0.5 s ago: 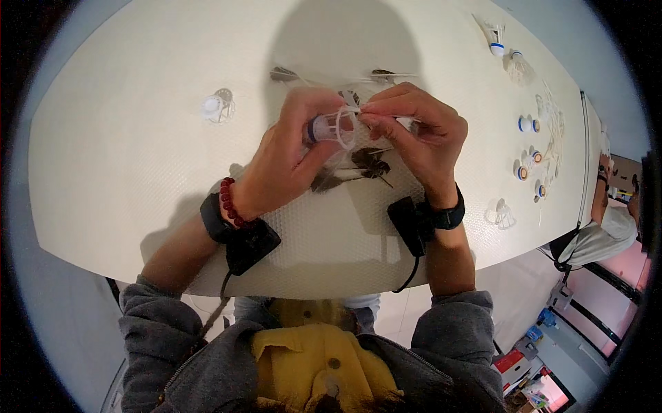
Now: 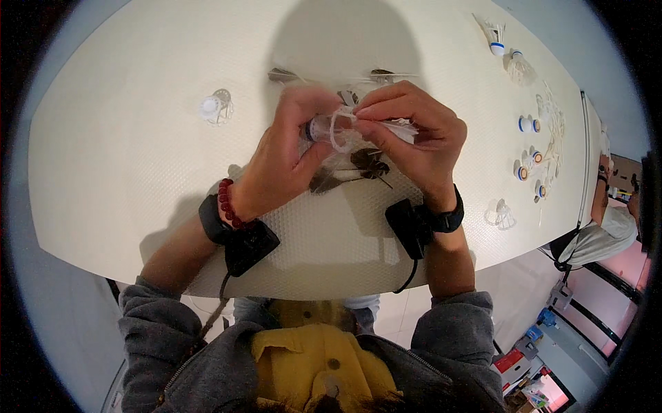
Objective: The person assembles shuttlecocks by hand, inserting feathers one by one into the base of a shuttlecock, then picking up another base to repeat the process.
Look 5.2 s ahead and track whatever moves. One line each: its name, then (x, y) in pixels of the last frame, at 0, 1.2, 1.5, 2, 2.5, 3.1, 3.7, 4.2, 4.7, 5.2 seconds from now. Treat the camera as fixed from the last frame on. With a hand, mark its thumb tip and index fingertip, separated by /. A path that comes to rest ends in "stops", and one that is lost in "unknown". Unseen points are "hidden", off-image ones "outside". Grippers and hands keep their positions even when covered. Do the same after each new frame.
white plastic shuttlecock base with blue band: (329, 129) (329, 136) (333, 138) (338, 139) (339, 142) (339, 137) (339, 138) (339, 139) (337, 138) (336, 135)
white feather: (389, 126) (380, 132) (391, 116) (390, 105) (379, 117) (379, 111) (377, 113) (373, 118) (369, 119) (374, 116)
left hand: (331, 137)/(327, 96) (338, 151)/(339, 120) (336, 148)/(345, 114) (342, 151)/(348, 118) (341, 153)/(347, 115) (339, 150)/(339, 119) (341, 149)/(333, 119) (342, 151)/(334, 121) (343, 150)/(332, 117) (343, 147)/(323, 102)

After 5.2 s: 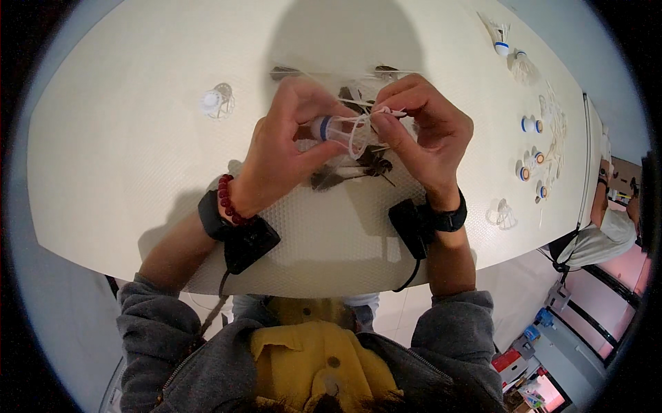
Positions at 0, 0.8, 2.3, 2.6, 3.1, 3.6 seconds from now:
white plastic shuttlecock base with blue band: (339, 131) (339, 133) (345, 138) (349, 137) stops
white feather: (379, 113) (380, 135) (394, 138) (394, 134) (394, 132) (389, 131)
left hand: (347, 144)/(326, 98) (344, 145)/(330, 100) (342, 148)/(347, 117) (335, 127)/(344, 108) (331, 122)/(338, 113) (329, 121)/(332, 114)
right hand: (375, 119)/(383, 108) (356, 133)/(353, 114) (364, 135)/(360, 120) (366, 130)/(360, 119) stops

